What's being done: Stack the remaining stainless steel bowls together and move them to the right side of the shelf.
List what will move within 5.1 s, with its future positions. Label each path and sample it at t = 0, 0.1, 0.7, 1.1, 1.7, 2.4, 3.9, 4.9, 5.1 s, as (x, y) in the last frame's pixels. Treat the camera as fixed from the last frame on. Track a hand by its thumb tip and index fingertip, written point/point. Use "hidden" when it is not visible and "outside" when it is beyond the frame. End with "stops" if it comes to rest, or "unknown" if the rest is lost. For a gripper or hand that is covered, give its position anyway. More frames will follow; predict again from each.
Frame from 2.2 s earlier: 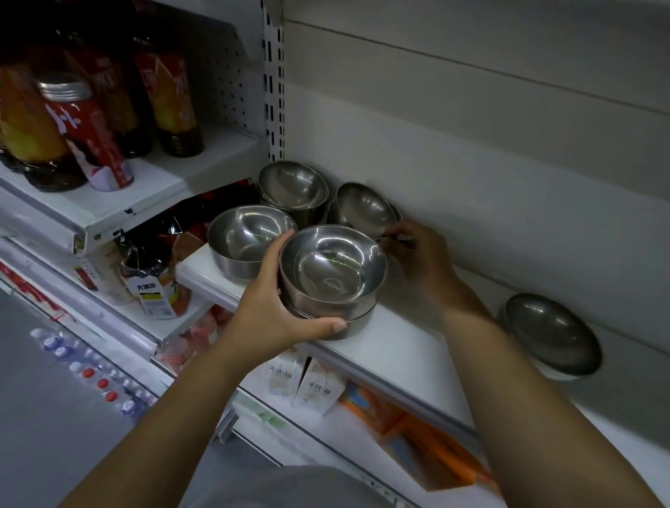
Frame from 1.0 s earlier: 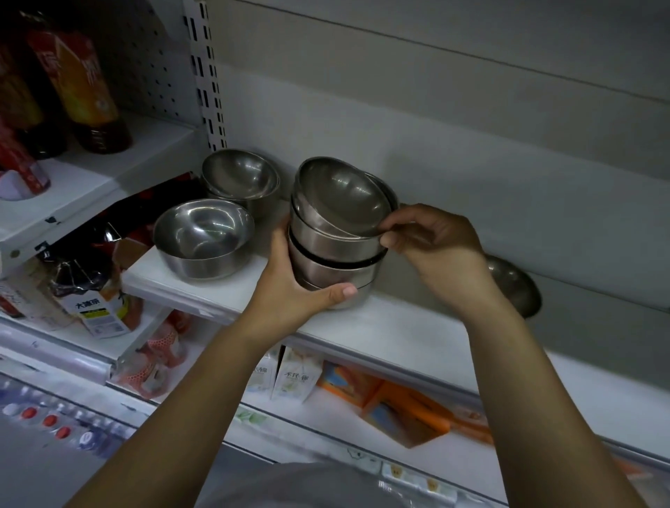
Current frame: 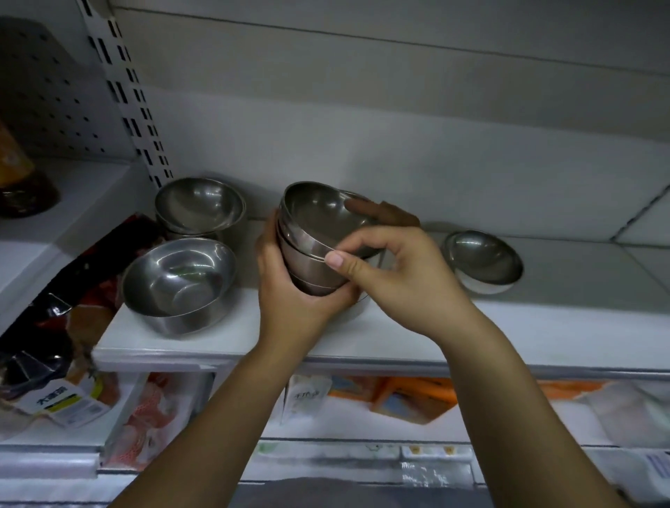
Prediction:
stack of three large steel bowls: (314, 267) (320, 268) (335, 253) (350, 250) (367, 251) (383, 257) (285, 211) (307, 220) (307, 220)
small steel bowl: (322, 218) (324, 219) (422, 171) (493, 217) (498, 248) (482, 261) stops
small steel bowl: (199, 204) (199, 204) (199, 204) (199, 204) (199, 204) (199, 204) (199, 193) (374, 164) (449, 184)
left hand: (359, 278)/(283, 210) (362, 276)/(284, 209) (357, 273)/(285, 211) (375, 270)/(302, 215) (390, 262)/(310, 221) (292, 262)/(281, 254) (153, 177)/(154, 201) (297, 126)/(305, 169) (311, 165)/(263, 154)
right hand: (329, 258)/(330, 261) (335, 250)/(334, 255) (453, 210)/(445, 218) (494, 258)/(493, 243) (482, 278)/(483, 267) (390, 236)/(403, 190) (315, 194)/(335, 178) (425, 174)/(409, 169) (500, 190)/(485, 189)

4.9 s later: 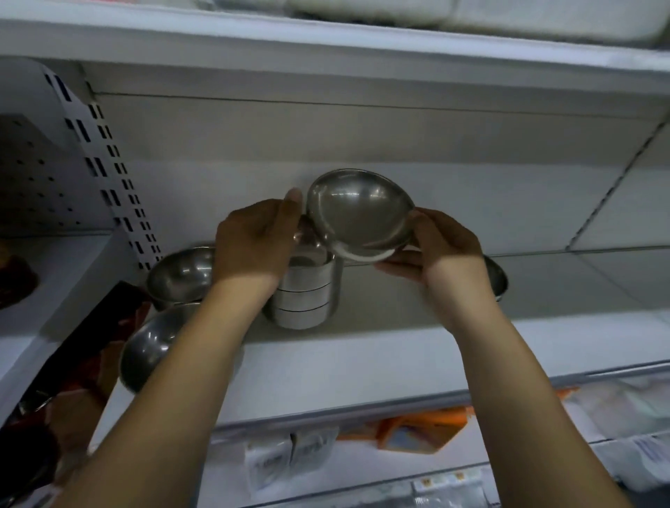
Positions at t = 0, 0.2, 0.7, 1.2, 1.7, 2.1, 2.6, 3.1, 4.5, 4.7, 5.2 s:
stack of three large steel bowls: (305, 285) (305, 285) (326, 264) (325, 268) (325, 269) (319, 267) (315, 267) (314, 268) (308, 293) (308, 294) (302, 296)
small steel bowl: (361, 214) (427, 222) (467, 259) (468, 267) (479, 256) (477, 268) stops
large steel bowl: (182, 277) (182, 277) (182, 277) (182, 277) (182, 277) (182, 277) (196, 277) (190, 247) (318, 221) (320, 222) (313, 222)
large steel bowl: (155, 344) (155, 344) (155, 344) (155, 344) (155, 344) (155, 344) (155, 344) (155, 344) (155, 344) (155, 344) (196, 344)
left hand: (291, 191)/(302, 228) (304, 222)/(254, 214) (307, 234)/(281, 238) (297, 234)/(282, 233) (287, 248)/(297, 260) (185, 233)/(197, 262) (165, 276)/(142, 301) (135, 257)/(142, 283) (232, 237)/(229, 268) (207, 294)/(195, 297) (158, 324)/(168, 319)
right hand: (412, 221)/(396, 217) (476, 226)/(462, 225) (523, 252)/(504, 273) (521, 275)/(525, 284) (465, 257)/(458, 260) (288, 295)/(361, 240) (283, 296)/(358, 246) (285, 298)/(358, 247) (340, 234)/(346, 227) (334, 239)/(368, 225) (292, 251)/(338, 211)

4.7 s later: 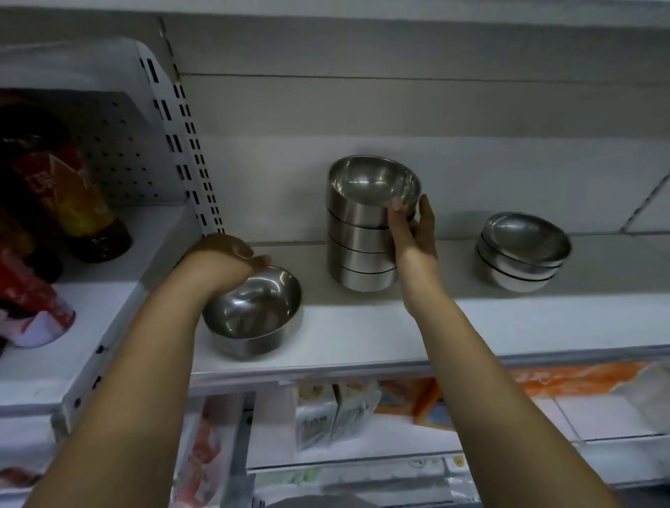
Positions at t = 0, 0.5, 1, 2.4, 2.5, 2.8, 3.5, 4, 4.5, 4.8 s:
stack of three large steel bowls: (362, 257) (358, 256) (365, 258) (365, 258) (365, 258) (365, 256) (384, 270) (577, 320) outside outside
large steel bowl: (373, 191) (369, 189) (373, 194) (369, 215) (369, 215) (371, 212) (393, 224) (612, 260) outside outside
large steel bowl: (253, 310) (265, 295) (283, 201) (374, 163) (375, 164) (375, 166) (402, 174) (659, 195) outside outside
left hand: (271, 255)/(257, 260) (229, 280)/(237, 276) (239, 222)/(245, 220) (341, 186)/(329, 161) (343, 187)/(331, 162) (362, 224)/(337, 193) (380, 264)/(362, 218) (583, 311)/(525, 239) outside outside
right hand: (389, 204)/(418, 195) (350, 215)/(391, 179) (360, 213)/(416, 165) (391, 191)/(399, 170) (391, 191)/(404, 166) (385, 214)/(402, 189) (395, 272)/(414, 236) (605, 321)/(612, 269) outside outside

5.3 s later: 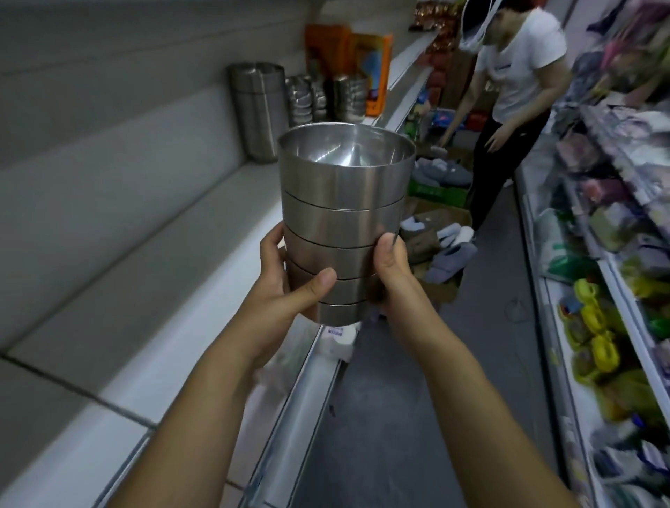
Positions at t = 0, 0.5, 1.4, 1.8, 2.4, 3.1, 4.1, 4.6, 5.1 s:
stack of three large steel bowls: (337, 286) (350, 208) (284, 159) (260, 158) (243, 166) (233, 163) stops
large steel bowl: (341, 226) (350, 165) (272, 128) (247, 129) (229, 134) (221, 126) stops
large steel bowl: (345, 166) (351, 121) (256, 96) (232, 97) (214, 100) stops
left hand: (334, 277)/(299, 221) (335, 168)/(321, 168) (273, 118)/(234, 144) (256, 128)/(215, 141) (260, 160)/(214, 143) (273, 181)/(245, 180) outside unknown
right hand: (373, 237)/(366, 219) (379, 159)/(360, 168) (291, 111)/(272, 124) (266, 114)/(251, 120) (256, 150)/(246, 138) (285, 174)/(269, 163) (159, 420)/(103, 412) outside outside

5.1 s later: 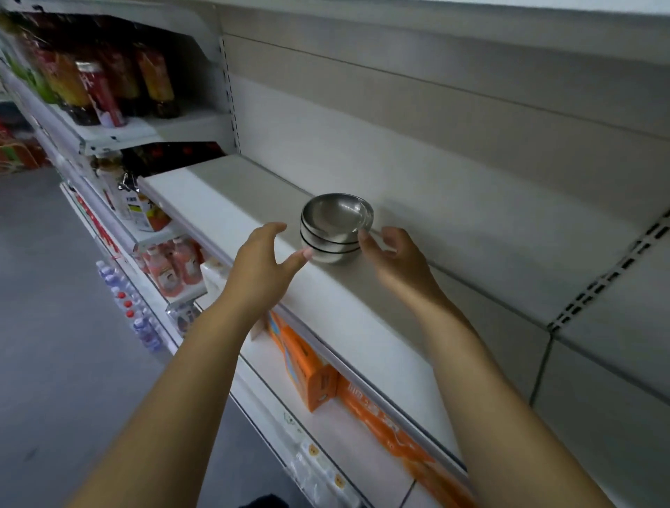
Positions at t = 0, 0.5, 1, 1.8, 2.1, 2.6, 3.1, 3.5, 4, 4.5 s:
small steel bowl: (332, 246) (328, 249) (331, 250) (432, 372) outside hidden hidden hidden hidden hidden
small steel bowl: (336, 218) (336, 217) (340, 215) (455, 338) outside hidden hidden hidden hidden hidden
small steel bowl: (331, 258) (328, 260) (329, 262) (420, 386) outside hidden hidden hidden hidden hidden
left hand: (311, 247)/(283, 221) (318, 243)/(308, 191) (314, 246)/(332, 203) (407, 366)/(455, 310) outside/(629, 504) unknown
right hand: (361, 230)/(378, 225) (341, 198)/(373, 205) (342, 205)/(361, 202) (481, 369)/(506, 363) outside unknown

